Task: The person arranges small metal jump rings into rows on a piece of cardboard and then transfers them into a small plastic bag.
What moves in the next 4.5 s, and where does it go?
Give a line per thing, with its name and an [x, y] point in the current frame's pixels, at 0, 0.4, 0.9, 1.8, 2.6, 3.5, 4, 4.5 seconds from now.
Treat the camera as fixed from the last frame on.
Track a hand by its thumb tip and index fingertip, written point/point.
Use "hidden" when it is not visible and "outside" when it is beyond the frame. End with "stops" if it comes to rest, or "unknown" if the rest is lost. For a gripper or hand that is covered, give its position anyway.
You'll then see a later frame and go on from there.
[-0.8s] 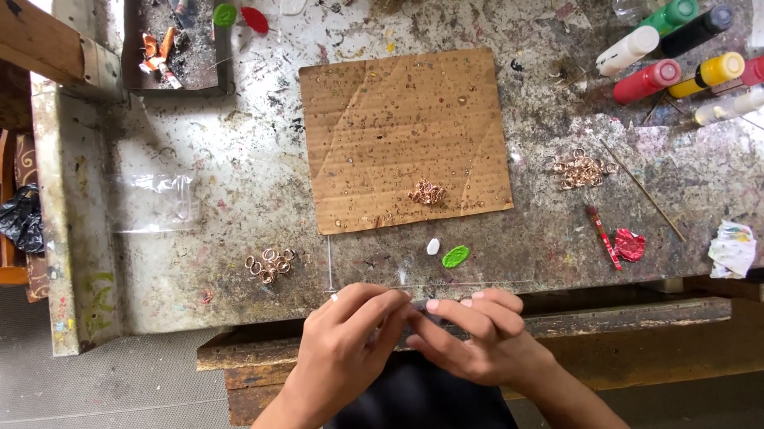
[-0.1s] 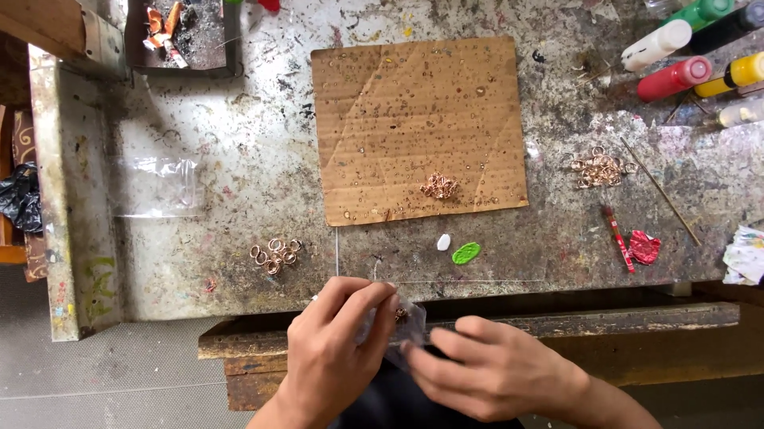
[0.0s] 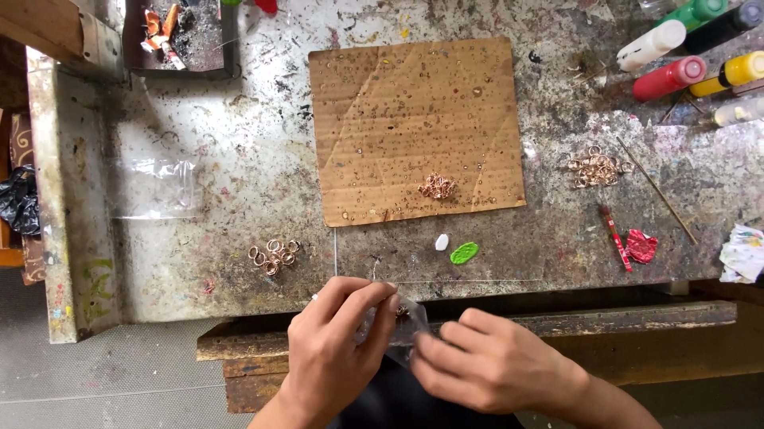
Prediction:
small clear plastic bag with rings: [403, 330] [412, 323] [413, 315] [412, 305] [409, 311] [401, 317] [406, 313] [384, 311]
bunch of small copper jump rings: [436, 187] [436, 187] [436, 187] hidden hidden hidden [399, 304] [391, 336]
left hand: [391, 296]/[390, 291] [400, 308]/[401, 287] [397, 332]/[398, 325] [405, 325]/[393, 318] [407, 319]/[407, 321] [413, 338]/[417, 347] [407, 329]/[411, 348] [353, 321]/[335, 329]
right hand: [424, 368]/[419, 362] [410, 359]/[420, 340] [409, 346]/[432, 335] [447, 200]/[422, 187] [434, 319]/[428, 303] [421, 343]/[402, 325] [441, 326]/[416, 312] [413, 328]/[395, 314]

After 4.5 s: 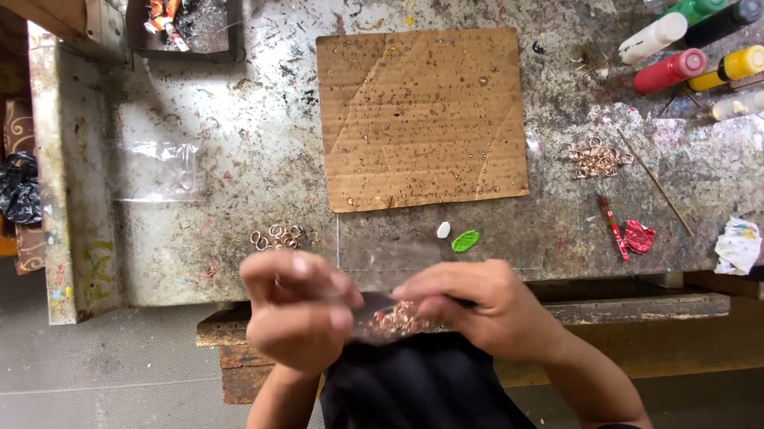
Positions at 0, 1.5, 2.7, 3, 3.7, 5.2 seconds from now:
small clear plastic bag with rings: [392, 294] [475, 267] [508, 331] hidden hidden hidden
bunch of small copper jump rings: [400, 317] [472, 295] hidden hidden hidden hidden
left hand: [361, 303]/[343, 311] [450, 312]/[452, 283] [467, 320]/[479, 309] [459, 326]/[464, 329] [453, 329]/[457, 329] [463, 322]/[463, 324]
right hand: [420, 312]/[401, 299] [494, 283]/[493, 250] [528, 317]/[522, 308] [586, 309]/[581, 305] [666, 290]/[657, 289] [706, 282]/[712, 282]

